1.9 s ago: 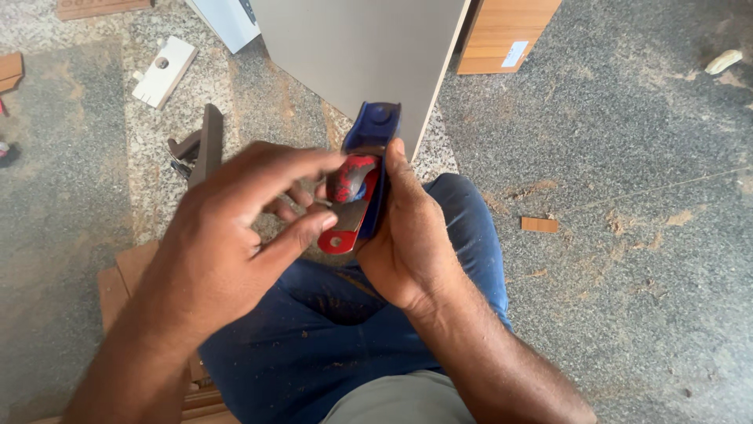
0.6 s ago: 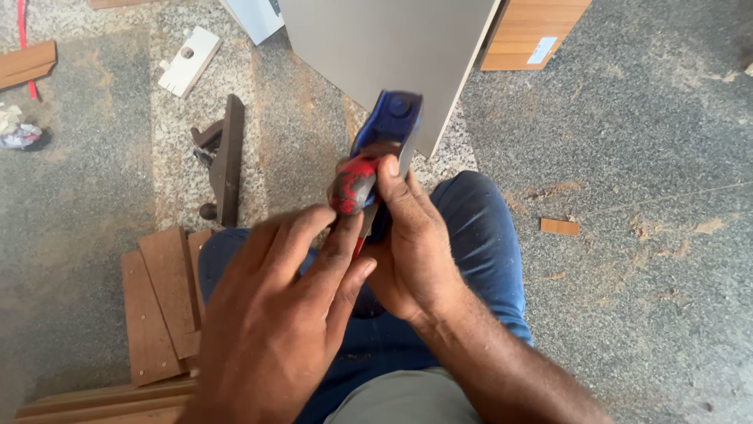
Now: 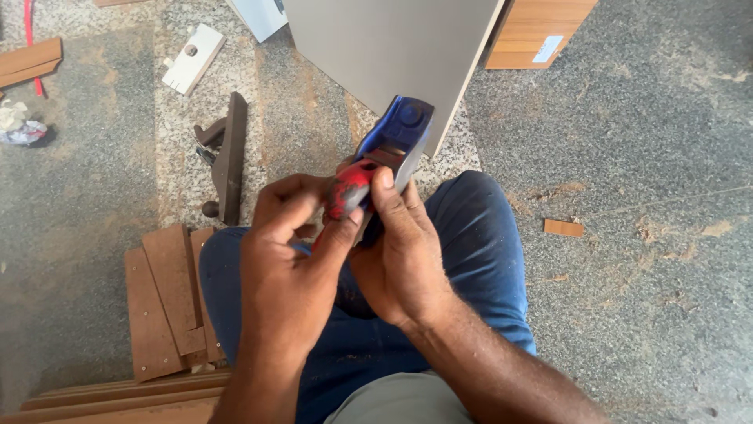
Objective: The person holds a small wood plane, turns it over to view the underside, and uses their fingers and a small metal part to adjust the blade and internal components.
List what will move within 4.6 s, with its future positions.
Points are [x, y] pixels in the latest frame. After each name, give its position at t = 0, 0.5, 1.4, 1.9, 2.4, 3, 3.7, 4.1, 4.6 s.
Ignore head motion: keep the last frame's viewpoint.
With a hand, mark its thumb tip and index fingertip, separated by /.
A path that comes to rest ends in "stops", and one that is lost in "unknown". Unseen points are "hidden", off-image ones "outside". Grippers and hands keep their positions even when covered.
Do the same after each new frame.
left hand: [358, 217]/[341, 187] [355, 221]/[340, 199] [309, 202]/[325, 181] [365, 222]/[332, 205] [368, 239]/[338, 200] [373, 237]/[329, 179] [358, 210]/[347, 187] [328, 202]/[334, 194] [317, 211]/[335, 191]

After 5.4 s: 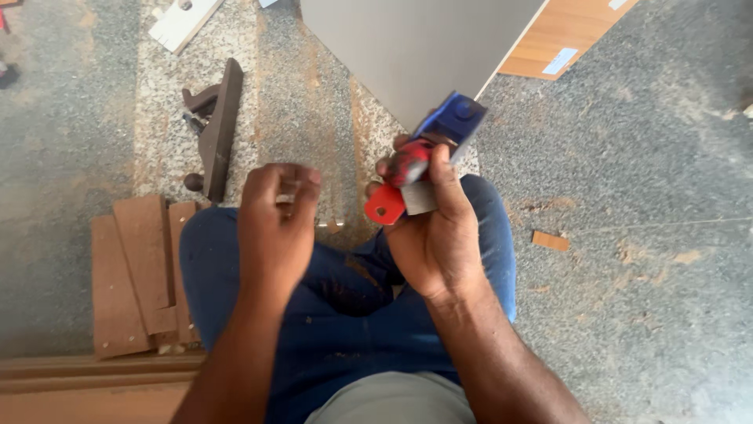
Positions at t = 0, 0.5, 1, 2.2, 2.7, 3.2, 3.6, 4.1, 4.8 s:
blue block plane: [437, 144] [436, 119] [425, 114] [412, 167] [426, 163] [437, 158] [451, 152] [415, 168] [396, 166]
worn red lever cap: [408, 164] [418, 142] [411, 139] [394, 183] [398, 186] [402, 190] [415, 184] [402, 174] [388, 184]
flat red plane blade: [387, 200] [402, 176] [393, 176] [383, 224] [398, 223] [403, 227] [373, 237] [400, 215] [380, 249]
small grey square shim: [419, 198] [425, 171] [420, 170] hidden [377, 240] [390, 237] [409, 224] [405, 203] [393, 199]
left hand: [312, 186]/[307, 188] [336, 218]/[336, 217] [333, 216]/[337, 220] [353, 240]/[351, 205] [373, 265]/[368, 228] [384, 259]/[379, 235] [410, 235]/[374, 207] [398, 210]/[392, 148] [408, 204]/[381, 147]
right hand: [451, 152]/[416, 141] [453, 127]/[427, 117] [446, 123]/[408, 120] [455, 160]/[394, 159] [468, 167]/[402, 154] [481, 172]/[406, 158] [490, 172]/[431, 152] [451, 149]/[403, 156] [430, 159]/[384, 162]

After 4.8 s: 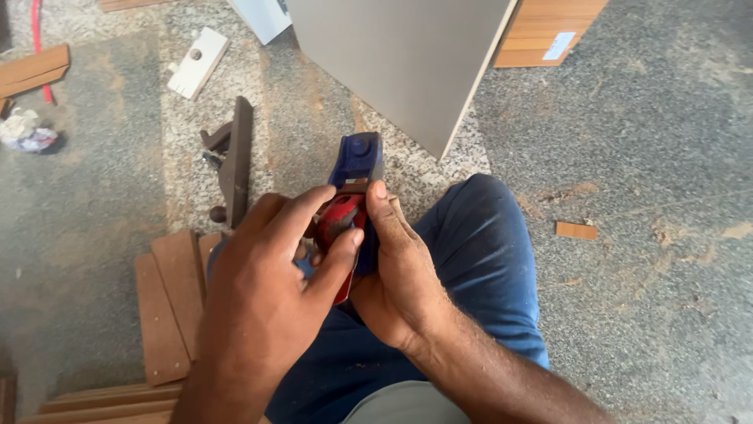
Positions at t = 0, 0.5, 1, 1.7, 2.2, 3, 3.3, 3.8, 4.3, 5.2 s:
worn red lever cap: [339, 219] [274, 237] [250, 274] [227, 311] [279, 368] [285, 264] [316, 242] [329, 236] [314, 223] [331, 253]
flat red plane blade: [346, 280] [345, 253] [347, 259] [343, 265] [342, 264] [340, 281] [328, 282] [307, 284] [308, 273] [307, 306]
small grey square shim: [353, 230] [347, 227] [347, 233] [344, 243] [342, 241] [345, 255] [353, 248] hidden hidden hidden
left hand: [359, 236]/[330, 184] [245, 253]/[256, 214] [315, 268]/[295, 219] [225, 266]/[239, 241] [288, 376]/[278, 354] [303, 276]/[273, 217] [335, 259]/[308, 214] [351, 261]/[319, 221] [298, 240]/[304, 205] [359, 292]/[288, 241]
right hand: [385, 187]/[343, 195] [390, 184]/[337, 193] [396, 185]/[323, 202] [390, 192]/[311, 212] [386, 187]/[308, 209] [385, 200]/[312, 211] [394, 200]/[320, 203] [391, 204]/[321, 202] [367, 198]/[343, 199] [393, 212]/[303, 190]

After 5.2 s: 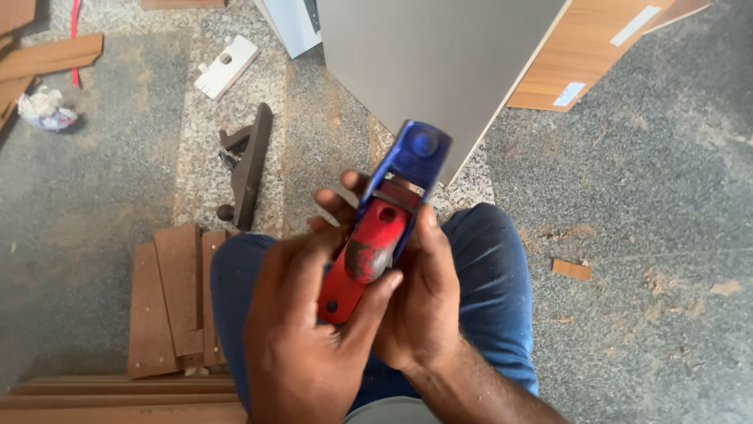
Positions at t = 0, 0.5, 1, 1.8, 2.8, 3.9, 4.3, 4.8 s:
worn red lever cap: [374, 240] [373, 242] [368, 235] [371, 233] [385, 229] [369, 230] stops
left hand: [395, 279]/[338, 225] [384, 276]/[345, 224] [390, 256]/[344, 222] [393, 258]/[355, 228] [396, 271]/[359, 226] [391, 256]/[344, 226] [376, 255]/[341, 229] [379, 263]/[339, 227]
right hand: [435, 210]/[352, 182] [440, 219]/[362, 177] [433, 210]/[360, 176] [357, 267]/[387, 175] [358, 258]/[392, 177] [336, 258]/[377, 186] [334, 256]/[375, 191] [348, 259]/[370, 190]

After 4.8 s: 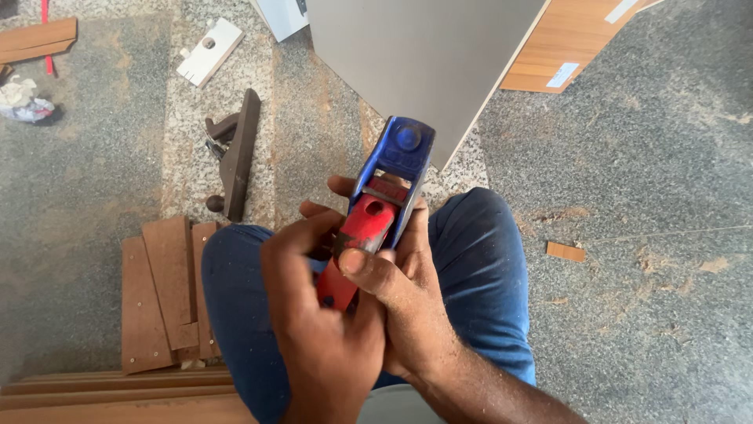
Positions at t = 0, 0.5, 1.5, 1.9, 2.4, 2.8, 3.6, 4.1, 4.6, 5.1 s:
blue block plane: [386, 191] [382, 190] [366, 205] [372, 203] [376, 201] [372, 203] [370, 148] [401, 80] [414, 115] [436, 128]
worn red lever cap: [365, 228] [361, 230] [360, 225] [364, 223] [365, 223] [359, 227] [357, 178] [379, 132] [385, 169] [400, 189]
flat red plane blade: [337, 284] [332, 287] [347, 262] [344, 263] [347, 259] [344, 263] [340, 215] [357, 187] [351, 212] [366, 240]
left hand: [377, 258]/[334, 222] [372, 254]/[334, 231] [380, 254]/[332, 217] [374, 248]/[335, 233] [378, 245]/[332, 229] [377, 248]/[333, 226] [371, 199]/[332, 180] [391, 165]/[347, 123] [398, 184]/[341, 145] [408, 207]/[366, 169]
right hand: [346, 256]/[364, 182] [340, 254]/[368, 187] [377, 215]/[329, 202] [377, 220]/[334, 196] [375, 225]/[339, 192] [373, 227]/[337, 196] [354, 192]/[344, 143] [379, 158]/[380, 69] [376, 213]/[399, 84] [382, 250]/[398, 112]

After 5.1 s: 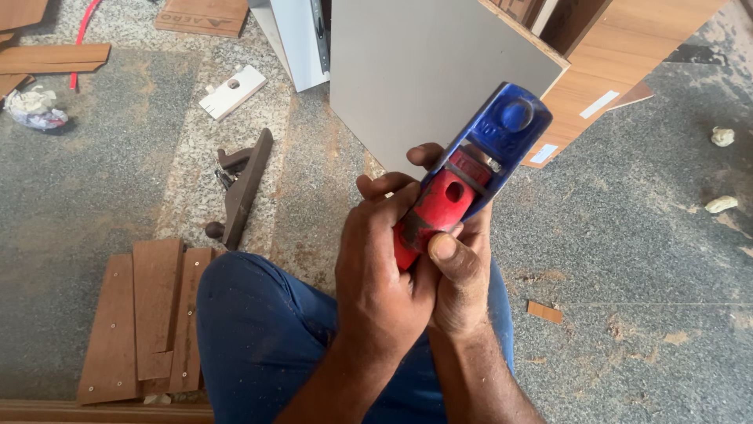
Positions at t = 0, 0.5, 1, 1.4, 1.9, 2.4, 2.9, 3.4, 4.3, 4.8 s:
blue block plane: [473, 165] [477, 165] [475, 166] [470, 164] [463, 156] [463, 156] [448, 122] [415, 95] [411, 123] [426, 125]
worn red lever cap: [439, 208] [444, 209] [443, 211] [440, 211] [441, 198] [441, 198] [427, 156] [401, 119] [397, 149] [413, 152]
flat red plane blade: [406, 247] [406, 251] [404, 253] [402, 252] [405, 244] [409, 246] [399, 197] [380, 157] [378, 189] [388, 191]
left hand: [437, 229]/[411, 192] [441, 231]/[409, 195] [446, 236]/[404, 198] [456, 232]/[401, 203] [435, 224]/[408, 185] [443, 230]/[407, 187] [428, 183]/[399, 158] [399, 147]/[388, 122] [403, 174]/[373, 149] [412, 176]/[383, 155]
right hand: [438, 243]/[440, 152] [426, 256]/[454, 144] [427, 256]/[454, 144] [428, 250]/[451, 140] [438, 226]/[445, 138] [432, 228]/[448, 138] [420, 174]/[433, 117] [398, 122]/[405, 96] [396, 156]/[403, 117] [417, 158]/[413, 108]

